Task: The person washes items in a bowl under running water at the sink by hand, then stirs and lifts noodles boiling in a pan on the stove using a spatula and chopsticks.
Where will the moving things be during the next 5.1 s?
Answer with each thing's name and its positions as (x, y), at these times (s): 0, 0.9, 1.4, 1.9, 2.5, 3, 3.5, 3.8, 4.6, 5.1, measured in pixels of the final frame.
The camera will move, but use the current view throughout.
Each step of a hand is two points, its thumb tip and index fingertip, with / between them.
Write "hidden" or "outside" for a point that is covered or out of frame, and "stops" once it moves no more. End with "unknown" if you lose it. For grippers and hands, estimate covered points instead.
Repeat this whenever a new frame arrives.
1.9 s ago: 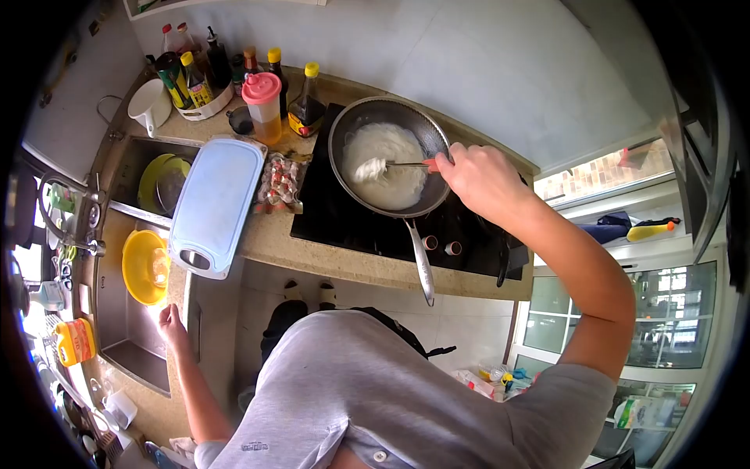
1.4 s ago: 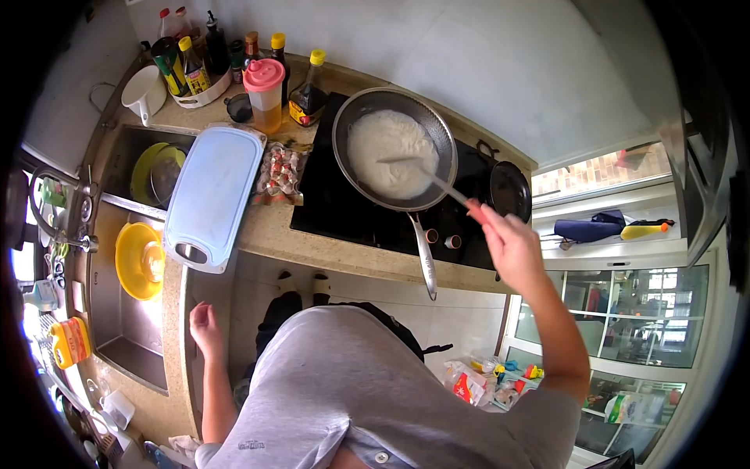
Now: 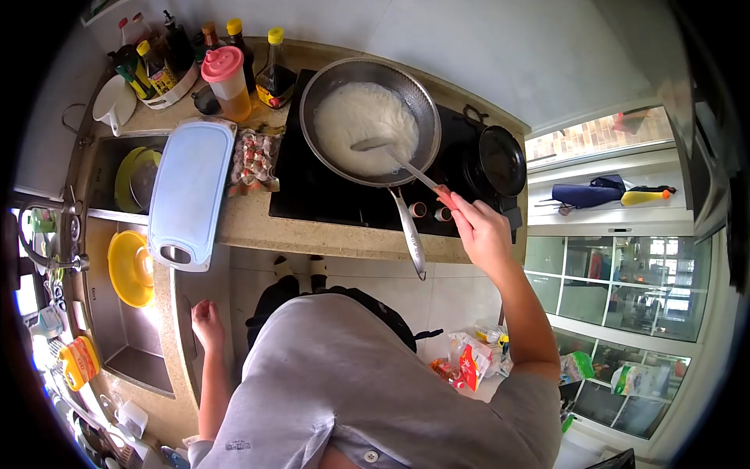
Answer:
metal spatula with pink handle: (415, 171) (428, 157) (426, 152) hidden hidden (424, 153) stops
pair of black chopsticks: hidden hidden hidden hidden hidden (163, 455) (362, 253) (431, 157) (379, 111) (385, 104)
left hand: (215, 301)/(213, 301) (418, 220)/(426, 210) (319, 249)/(313, 240) (144, 445)/(148, 445) unknown
right hand: (454, 207)/(454, 190) (465, 175)/(454, 181) (443, 178)/(439, 187) (260, 263)/(263, 243) (200, 362)/(193, 346) (221, 381)/(211, 365) (406, 238)/(379, 235) (464, 155)/(451, 151) (382, 101)/(380, 104) (393, 93)/(389, 97)

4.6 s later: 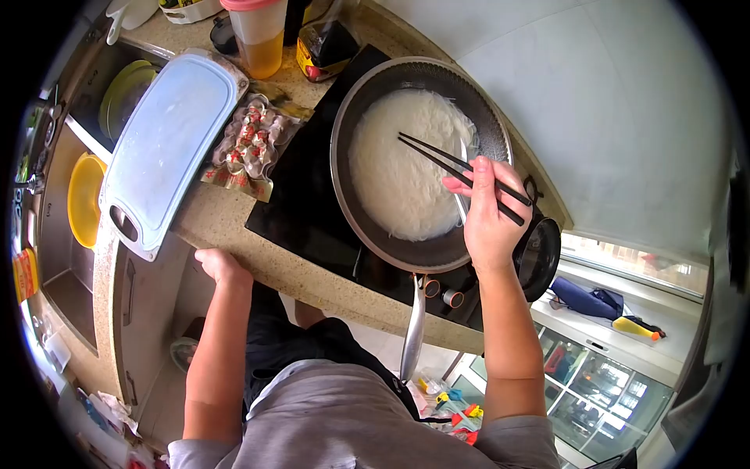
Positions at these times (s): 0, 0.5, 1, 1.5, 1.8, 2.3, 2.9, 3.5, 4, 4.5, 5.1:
pair of black chopsticks: (464, 175) (481, 174) (493, 179) (501, 182) (454, 230) (527, 212) (456, 211) (469, 201) (457, 180) (497, 192) (489, 176)
right hand: (478, 164)/(471, 164) (504, 164)/(491, 165) (516, 167)/(502, 171) (520, 172)/(509, 176) (471, 214)/(464, 212) (547, 203)/(540, 202) (473, 198)/(464, 200) (490, 191)/(479, 190) (491, 165)/(476, 166) (528, 182)/(515, 184) (501, 166)/(493, 168)

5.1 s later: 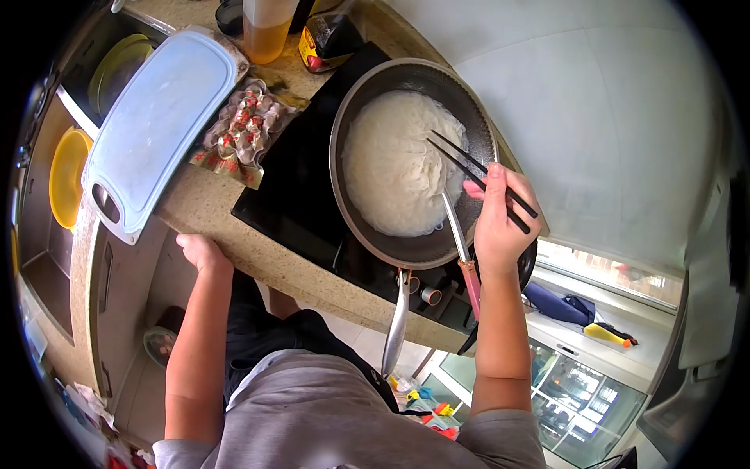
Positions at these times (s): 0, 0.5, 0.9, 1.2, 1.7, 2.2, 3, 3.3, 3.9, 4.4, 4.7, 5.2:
metal spatula with pink handle: (455, 227) (455, 227) (455, 227) (455, 227) (483, 217) (440, 262) (465, 194) (459, 226) (443, 227) (477, 286) (472, 272) (455, 290)
pair of black chopsticks: (482, 179) (465, 191) (382, 376) (316, 327) (135, 306) (122, 299) (158, 311) (158, 308) (160, 303) (144, 317) (157, 279) (182, 252)
white noodles: (403, 162) (405, 165) (408, 175) (408, 175) (428, 182) (448, 213) (434, 189) (440, 196) (438, 190) (438, 190) (445, 210) (447, 221)
round stove knob: (411, 284) (411, 284) (411, 284) (411, 284) (411, 284) (411, 284) (411, 284) (411, 284) (413, 289) (428, 319) stops
left hand: (181, 230)/(199, 223) (182, 229)/(200, 220) (289, 283)/(309, 310) (335, 304)/(354, 341) (132, 281)/(157, 305) (117, 278)/(138, 294) (159, 290)/(189, 310) (156, 283)/(186, 301) (156, 280)/(183, 296) (140, 294)/(166, 307) (161, 248)/(179, 265) (210, 244)/(222, 257)
right hand: (494, 170)/(486, 172) (474, 183)/(468, 178) (365, 359)/(368, 353) (376, 397)/(394, 389) (508, 279)/(502, 282) (477, 357)/(485, 341) (490, 293)/(499, 278) (490, 315)/(501, 302) (409, 303)/(419, 292) (448, 331)/(463, 329) (472, 328)/(467, 315) (463, 339)/(460, 330)

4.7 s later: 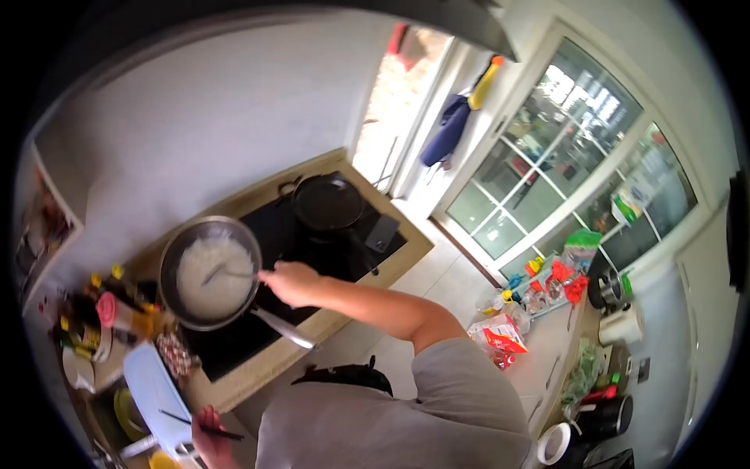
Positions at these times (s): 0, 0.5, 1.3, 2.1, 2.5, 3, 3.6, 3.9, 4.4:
metal spatula with pink handle: (240, 276) (243, 290) (229, 274) (228, 250) (231, 300) (253, 250) (247, 289) (256, 269) (217, 244)
pair of black chopsticks: (202, 426) (189, 402) (193, 425) (194, 432) (199, 442) (197, 440) (200, 447) (192, 436) (192, 439)
left hand: (190, 413)/(200, 411) (191, 389)/(201, 389) (183, 417)/(195, 412) (186, 425)/(196, 418) (189, 436)/(199, 428) (189, 434)/(199, 426) (190, 439)/(197, 431) (182, 429)/(191, 420) (183, 432)/(191, 424)
right hand: (273, 285)/(271, 283) (267, 296)/(268, 294) (258, 274)/(263, 271) (235, 263)/(237, 262) (270, 299)/(260, 290) (265, 257)/(280, 263) (274, 284)/(277, 296) (285, 266)/(291, 277) (228, 246)/(229, 245)

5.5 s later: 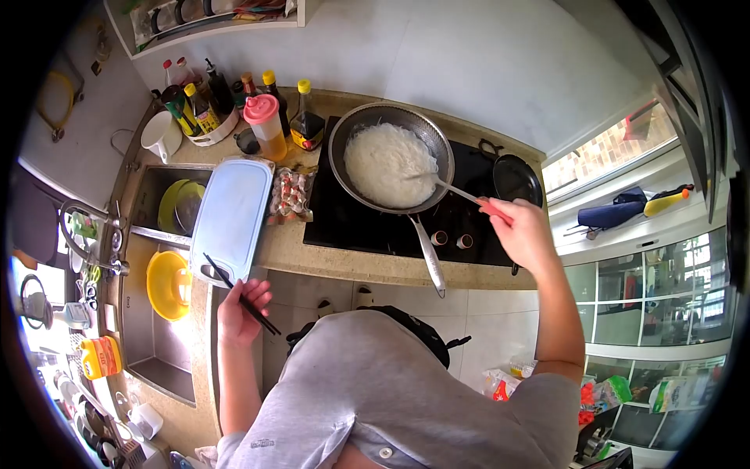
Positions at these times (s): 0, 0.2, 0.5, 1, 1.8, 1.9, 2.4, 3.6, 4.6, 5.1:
metal spatula with pink handle: (455, 190) (441, 208) (414, 174) (442, 175) (431, 187) (438, 188) (448, 167) (443, 198) (423, 197) (431, 192)
pair of black chopsticks: (241, 295) (238, 300) (238, 297) (235, 298) (245, 291) (245, 292) (251, 285) (239, 308) (303, 271) (270, 291)
left hand: (237, 282)/(254, 282) (233, 287)/(250, 286) (233, 285)/(250, 284) (229, 285)/(247, 283) (239, 278)/(257, 278) (240, 277)/(258, 277) (247, 271)/(266, 273) (235, 295)/(251, 294) (290, 254)/(319, 250) (264, 276)/(286, 271)
right hand: (494, 216)/(490, 201) (480, 225)/(477, 211) (449, 205)/(449, 191) (472, 191)/(471, 203) (466, 211)/(459, 221) (471, 211)/(464, 222) (484, 192)/(480, 202) (489, 226)/(485, 208) (356, 297)/(350, 269) (471, 226)/(469, 204)

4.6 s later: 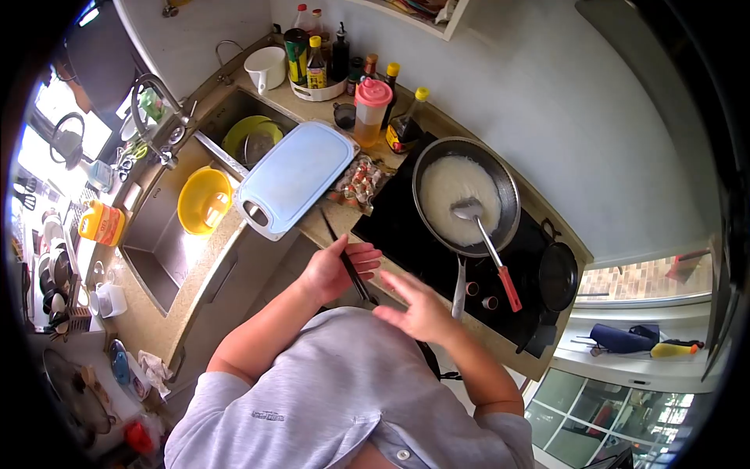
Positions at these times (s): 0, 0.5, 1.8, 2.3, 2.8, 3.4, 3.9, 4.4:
metal spatula with pink handle: (489, 245) (492, 244) (506, 222) (499, 241) (481, 234) (525, 235) (539, 224) (549, 212)
pair of black chopsticks: (346, 256) (304, 257) (282, 264) (274, 270) (280, 267) (284, 263) (278, 253) (275, 257)
white noodles: (458, 197) (458, 197) (465, 192) (462, 203) (459, 197) (479, 198) (483, 195) (483, 190)
left hand: (343, 234)/(371, 245) (306, 241)/(328, 247) (280, 245)/(303, 249) (272, 251)/(295, 253) (279, 248)/(301, 250) (281, 242)/(305, 244) (279, 239)/(303, 240) (273, 237)/(295, 238)
right hand: (387, 302)/(393, 275) (508, 291)/(516, 271) (513, 255)/(518, 248) (514, 259)/(509, 273) (497, 259)/(487, 270) (541, 264)/(530, 276) (561, 262)/(547, 272) (571, 255)/(556, 263)

